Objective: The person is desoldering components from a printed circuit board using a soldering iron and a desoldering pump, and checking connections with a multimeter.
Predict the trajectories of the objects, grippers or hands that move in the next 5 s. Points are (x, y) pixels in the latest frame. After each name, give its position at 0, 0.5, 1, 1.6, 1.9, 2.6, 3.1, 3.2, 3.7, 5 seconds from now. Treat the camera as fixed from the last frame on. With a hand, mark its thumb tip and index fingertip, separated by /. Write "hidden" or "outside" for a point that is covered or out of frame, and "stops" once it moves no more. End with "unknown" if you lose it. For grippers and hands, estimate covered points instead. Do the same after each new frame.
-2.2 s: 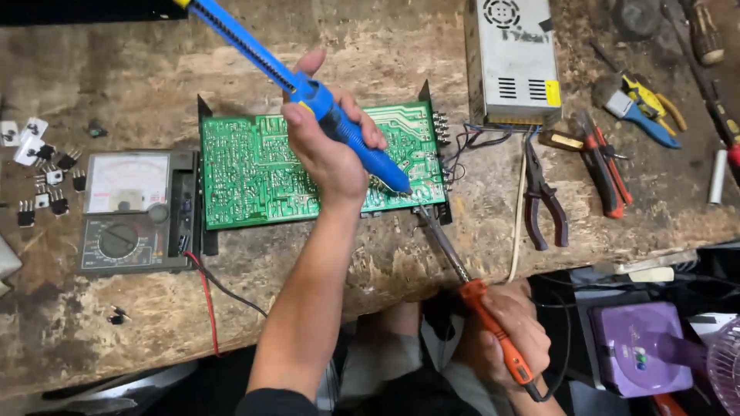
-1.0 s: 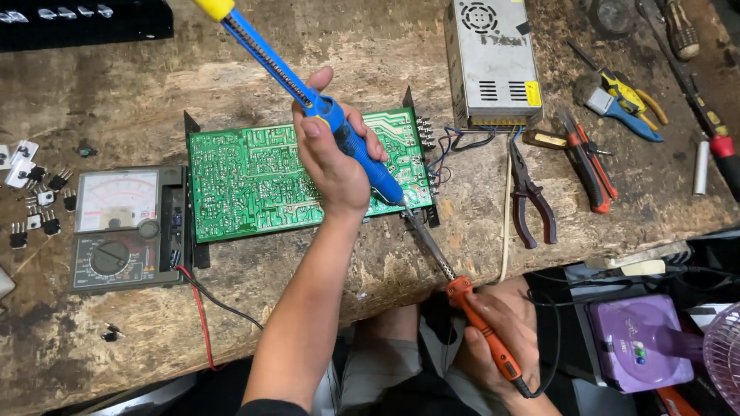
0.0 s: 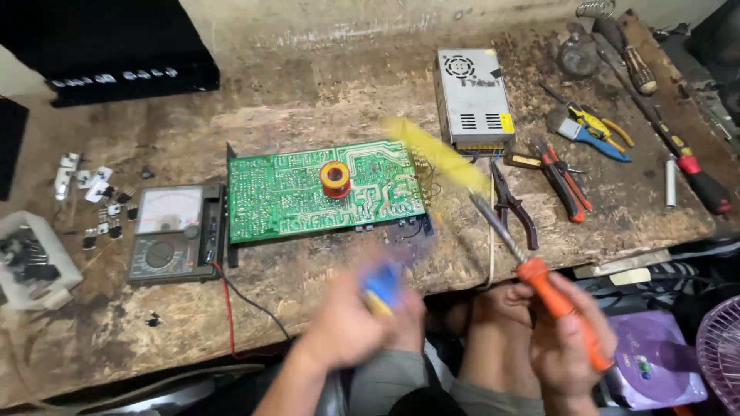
blue and yellow desoldering pump: (391, 272) (374, 406) (312, 182) (308, 146) (310, 148) (310, 148) (311, 148) (313, 148) (337, 130) (593, 140)
orange soldering iron: (533, 272) (415, 350) (464, 286) (455, 279) (454, 279) (447, 278) (456, 271) (456, 272) (457, 271) (643, 205)
left hand: (402, 300)/(408, 284) (439, 391)/(439, 383) (295, 194)/(333, 179) (290, 152)/(316, 121) (293, 156)/(317, 124) (295, 156)/(319, 125) (296, 157)/(320, 125) (298, 156)/(321, 125) (331, 125)/(349, 116) (406, 245)/(400, 242)
right hand: (566, 319)/(560, 283) (458, 412)/(421, 371) (482, 317)/(480, 289) (470, 312)/(470, 291) (469, 310)/(468, 289) (456, 310)/(450, 286) (473, 301)/(471, 276) (473, 302)/(470, 277) (473, 300)/(469, 276) (611, 223)/(629, 204)

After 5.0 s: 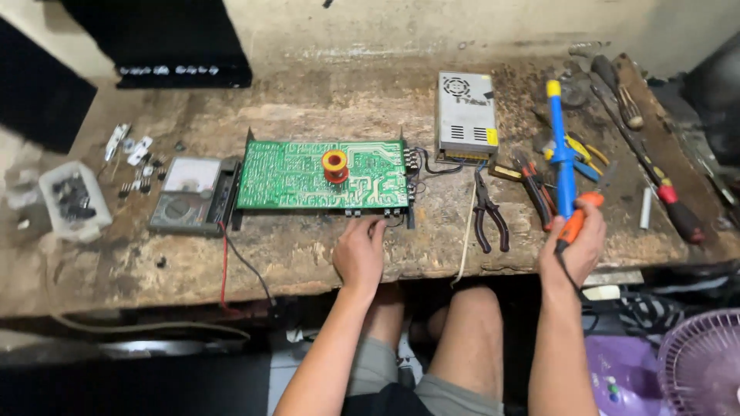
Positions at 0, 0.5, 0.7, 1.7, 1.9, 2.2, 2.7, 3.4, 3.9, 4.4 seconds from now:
orange soldering iron: (587, 203) (587, 179) (540, 190) (458, 208) (458, 208) (458, 211) (449, 225) (523, 188) (527, 222) (504, 266)
dark-handled long-nose pliers: (486, 208) (486, 208) (486, 208) (486, 208) (486, 208) (486, 208) (486, 208) (486, 208) (493, 224) (368, 258)
left hand: (382, 223)/(379, 221) (390, 216)/(383, 215) (389, 215)/(382, 212) (387, 216)/(387, 218) (387, 217)/(387, 219) (383, 218)/(383, 219) (386, 220)/(388, 222) (378, 222)/(378, 223) (426, 266)/(420, 262) (368, 270)/(352, 259)
right hand: (561, 219)/(577, 203) (577, 210)/(587, 191) (562, 219)/(556, 195) (478, 208)/(469, 198) (481, 207)/(472, 198) (478, 212)/(470, 203) (464, 238)/(461, 221) (490, 219)/(512, 195) (484, 249)/(514, 225) (460, 316)/(496, 281)

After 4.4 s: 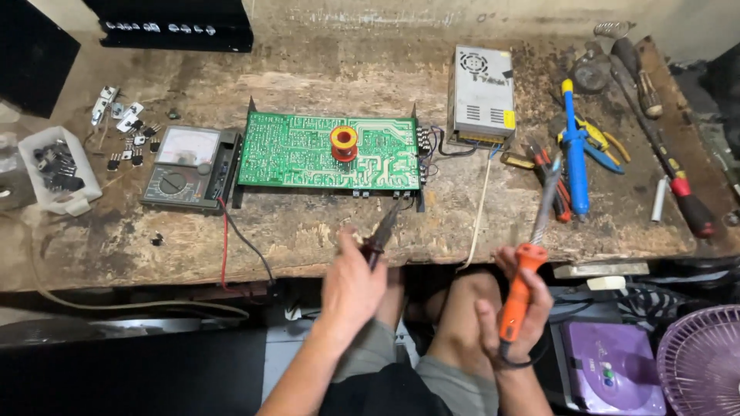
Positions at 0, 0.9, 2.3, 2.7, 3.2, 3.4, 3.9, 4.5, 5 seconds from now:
orange soldering iron: (531, 257) (484, 230) (447, 231) (446, 238) (443, 233) (440, 234) (447, 238) (437, 247) (446, 247)
dark-handled long-nose pliers: (378, 240) (397, 232) (397, 232) (397, 230) (390, 227) (387, 225) (381, 235) (229, 266) (288, 263)
small transistor: hidden (399, 192) hidden hidden hidden hidden (385, 199) (203, 228) (192, 229)
left hand: (381, 253)/(365, 241) (401, 246)/(412, 251) (400, 240)/(404, 245) (400, 238)/(405, 243) (390, 235)/(395, 242) (388, 233)/(393, 240) (379, 242)/(384, 248) (232, 278)/(245, 278) (269, 272)/(291, 289)
right hand: (482, 305)/(522, 271) (478, 278)/(484, 246) (457, 261)/(450, 238) (452, 266)/(448, 243) (446, 265)/(441, 243) (445, 267)/(441, 242) (454, 270)/(452, 245) (448, 277)/(442, 247) (453, 287)/(444, 258)

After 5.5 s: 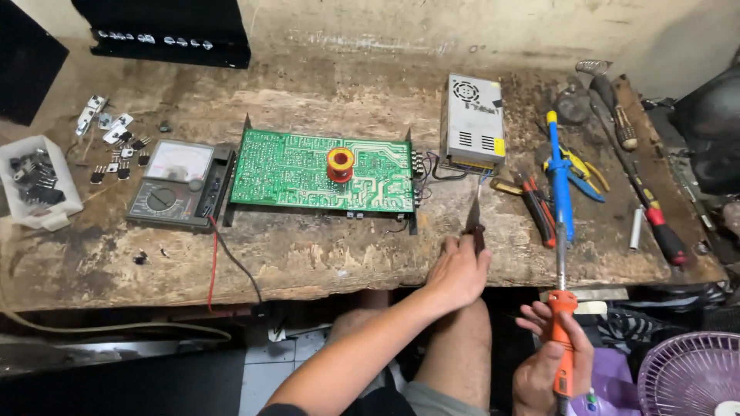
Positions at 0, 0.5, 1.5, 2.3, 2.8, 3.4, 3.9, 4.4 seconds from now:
blue and yellow desoldering pump: (560, 169) (560, 169) (373, 262) (388, 362) (350, 108) (349, 133) stops
orange soldering iron: (562, 303) (534, 277) (448, 306) (394, 266) (426, 271) stops
left hand: (491, 253)/(472, 246) (410, 255)/(405, 246) (397, 267)/(397, 265) (375, 378)/(381, 342) (323, 98)/(361, 85) (331, 119)/(356, 100) (331, 118)/(357, 100) (339, 115)/(363, 100)
right hand: (558, 346)/(568, 315) (528, 311)/(532, 286) (428, 353)/(449, 326) (426, 332)/(412, 285) (427, 303)/(434, 276) (420, 304)/(423, 280) (426, 301)/(434, 278) (427, 299)/(433, 276)

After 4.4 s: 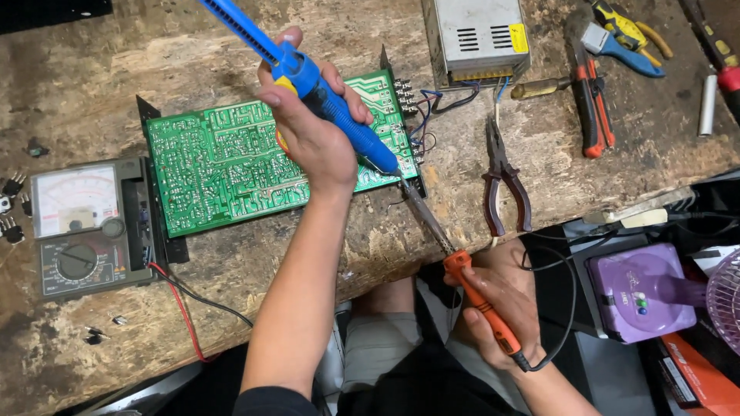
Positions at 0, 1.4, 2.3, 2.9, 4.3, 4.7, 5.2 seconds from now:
blue and yellow desoldering pump: (294, 69) outside (275, 66) (285, 66) (323, 100) (192, 165) (432, 395)
orange soldering iron: (458, 263) outside (455, 277) (458, 272) (458, 270) (502, 315) (515, 357)
left hand: (266, 91)/(300, 39) outside/(423, 384) (247, 83)/(283, 26) (258, 88)/(292, 37) (313, 114)/(330, 76) (159, 211)/(211, 129) (440, 415)/(440, 375)
right hand: (472, 311)/(472, 275) outside (470, 325)/(463, 285) (474, 320)/(468, 284) (470, 318)/(470, 281) (529, 374)/(517, 325) outside/(524, 368)

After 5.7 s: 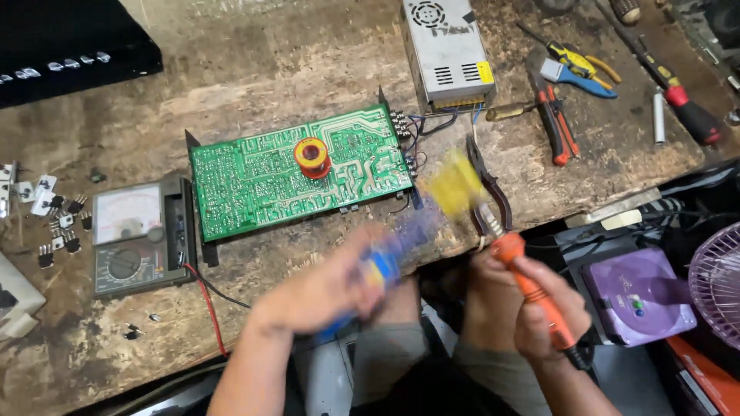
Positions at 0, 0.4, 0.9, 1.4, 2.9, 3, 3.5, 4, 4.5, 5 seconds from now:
blue and yellow desoldering pump: (382, 263) (295, 86) (317, 88) (335, 84) (474, 374) (438, 398) (314, 283) (243, 260) (310, 75) (311, 92)
orange soldering iron: (509, 248) (441, 260) (439, 258) (440, 257) (548, 310) (480, 352) (468, 259) (453, 260) (451, 260) (443, 270)
left hand: (380, 295)/(399, 256) (276, 100)/(303, 63) (303, 104)/(321, 78) (324, 100)/(339, 71) (463, 387)/(467, 354) (470, 395)/(470, 367) (325, 316)/(324, 262) (230, 304)/(251, 225) (290, 90)/(304, 49) (295, 103)/(310, 72)
right hand: (530, 314)/(523, 259) (454, 301)/(449, 272) (446, 297)/(445, 271) (449, 296)/(444, 270) (629, 380)/(554, 326) outside/(494, 365) (491, 303)/(486, 268) (473, 298)/(468, 270) (469, 301)/(465, 273) (453, 312)/(460, 280)

